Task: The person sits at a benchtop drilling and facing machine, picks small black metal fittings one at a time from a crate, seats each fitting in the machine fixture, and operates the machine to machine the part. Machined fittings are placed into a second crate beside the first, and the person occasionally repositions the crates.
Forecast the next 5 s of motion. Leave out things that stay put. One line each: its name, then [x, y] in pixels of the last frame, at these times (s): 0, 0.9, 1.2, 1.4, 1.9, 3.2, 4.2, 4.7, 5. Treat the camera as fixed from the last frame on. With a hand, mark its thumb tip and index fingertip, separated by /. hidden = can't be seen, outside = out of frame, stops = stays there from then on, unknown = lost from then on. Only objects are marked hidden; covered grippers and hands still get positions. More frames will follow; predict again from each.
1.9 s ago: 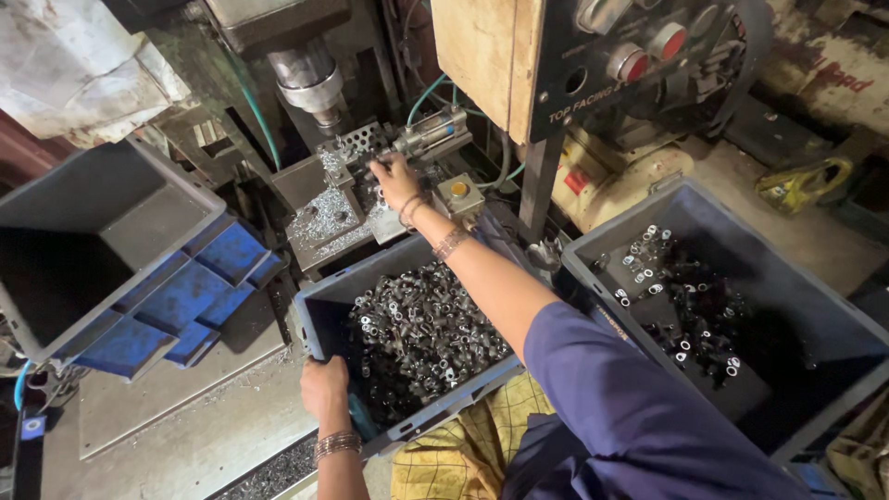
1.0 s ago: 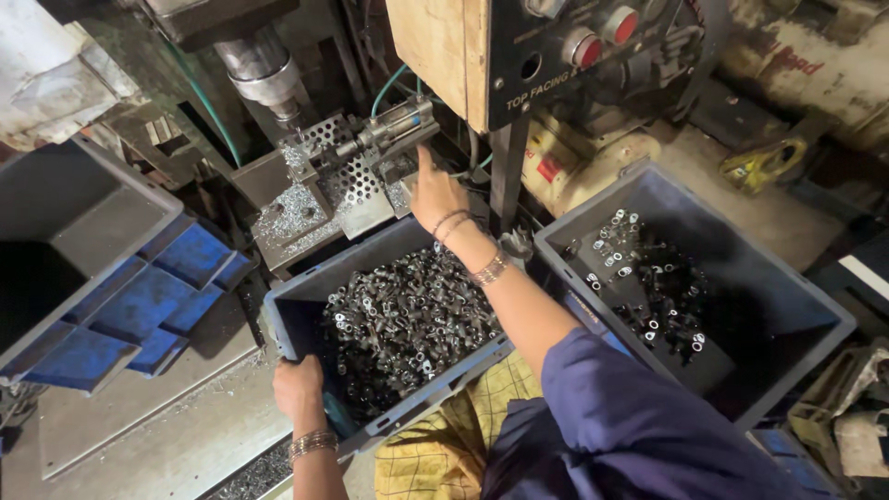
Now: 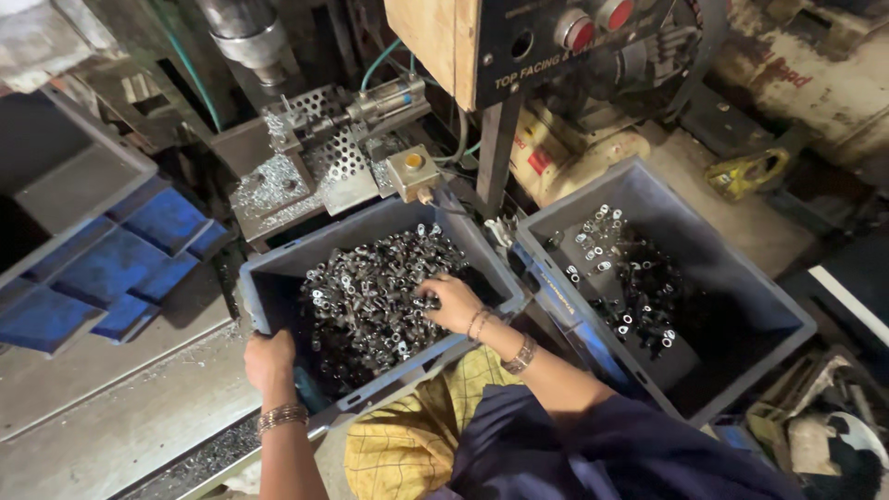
right hand: [426, 317]/[420, 294] [432, 306]/[422, 295] [430, 311]/[423, 293] [430, 303]/[426, 292] [423, 312]/[423, 293] [420, 300]/[421, 298] [420, 311]/[423, 308] [420, 309]/[423, 306] [415, 285]/[409, 285]

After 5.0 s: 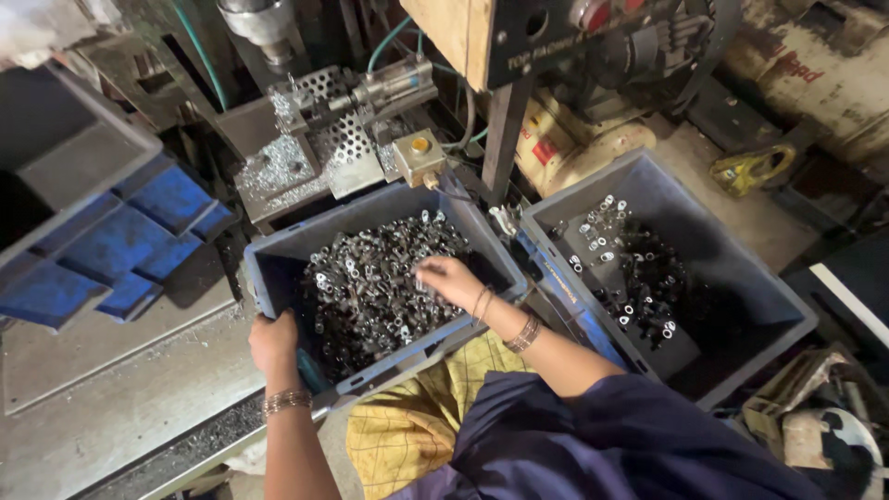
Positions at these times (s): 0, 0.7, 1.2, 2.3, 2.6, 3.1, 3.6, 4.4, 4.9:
small black metal fitting: [421, 278] [330, 147] [352, 113] [320, 115] stops
left hand: [289, 309]/[271, 316] [292, 313]/[274, 322] [294, 311]/[279, 319] [295, 312]/[280, 316] [293, 313]/[277, 316] [289, 312]/[272, 319] [284, 307]/[266, 315] [251, 314]/[228, 320] [249, 314]/[236, 309]
right hand: [417, 272]/[412, 272] [310, 90]/[316, 112] [329, 85]/[341, 115] [315, 83]/[319, 91] [357, 138]/[355, 112] [433, 177]/[421, 152] [442, 185]/[426, 153] [612, 250]/[612, 242] [561, 244]/[566, 219]

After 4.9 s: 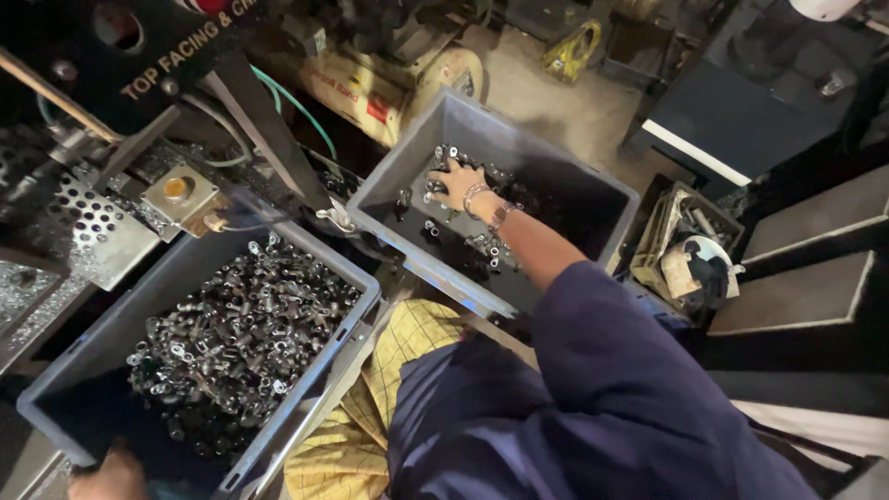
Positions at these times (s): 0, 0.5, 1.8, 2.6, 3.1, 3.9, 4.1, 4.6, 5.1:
small black metal fitting: hidden hidden [485, 204] [463, 220] [322, 295] [268, 289] [186, 249] [102, 219] [184, 234]
left hand: [119, 433]/[99, 435] [119, 438]/[104, 438] [117, 433]/[88, 430] [131, 441]/[100, 448] [159, 414]/[137, 435] [177, 402]/[155, 424] [178, 404]/[156, 429] [176, 408]/[157, 432] [181, 403]/[163, 424]
right hand: [428, 201]/[423, 174] [456, 235]/[446, 199] [464, 187]/[470, 187] [449, 205]/[446, 208] [315, 301]/[314, 301] [247, 266]/[256, 275] [151, 221]/[154, 228] [15, 162]/[55, 185] [127, 220]/[152, 223]

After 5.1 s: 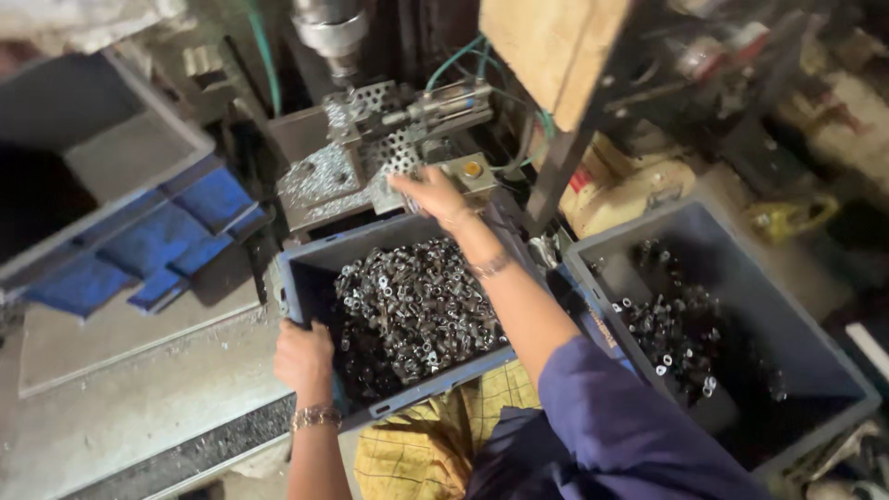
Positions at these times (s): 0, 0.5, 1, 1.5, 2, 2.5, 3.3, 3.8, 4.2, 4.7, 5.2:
small black metal fitting: [413, 200] [400, 174] [388, 131] [384, 132] [385, 128] [364, 124] stops
left hand: [318, 320]/[296, 327] [320, 316]/[297, 326] [313, 320]/[289, 326] [304, 321]/[281, 329] [301, 320]/[279, 329] [305, 321]/[281, 328] [302, 317]/[280, 325] [303, 311]/[281, 320] [301, 308]/[278, 317] [284, 317]/[257, 318] [324, 342]/[300, 338]
right hand: [386, 170]/[393, 180] [392, 161]/[393, 144] [362, 106]/[367, 105] [351, 119]/[347, 100] [351, 104]/[355, 111] [399, 144]/[408, 124] [465, 193]/[455, 163] [464, 191]/[462, 169] [451, 306]/[444, 297] [439, 308]/[434, 301] [450, 309]/[444, 302]

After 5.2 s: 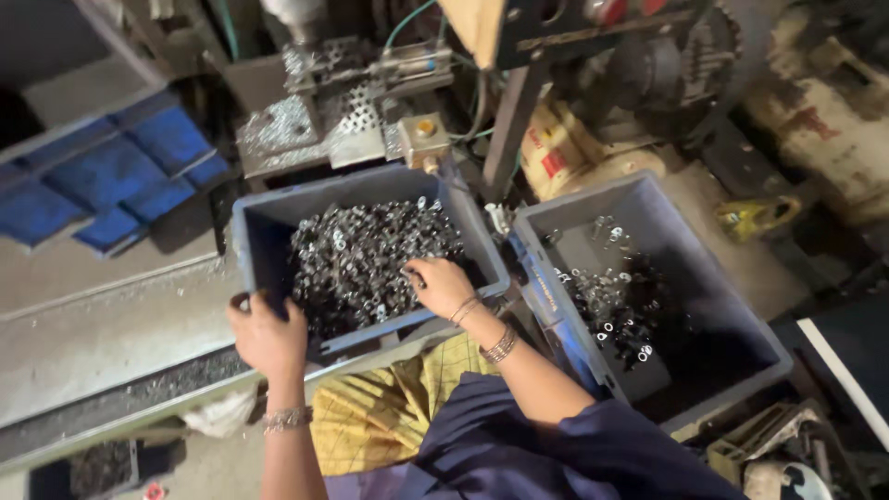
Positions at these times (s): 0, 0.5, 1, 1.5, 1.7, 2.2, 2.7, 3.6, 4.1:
left hand: [286, 302]/[261, 295] [287, 309]/[275, 294] [294, 311]/[266, 296] [286, 315]/[265, 300] [286, 318]/[268, 303] [289, 318]/[274, 305] [290, 317]/[275, 304] [292, 310]/[277, 299] [286, 307]/[279, 296]

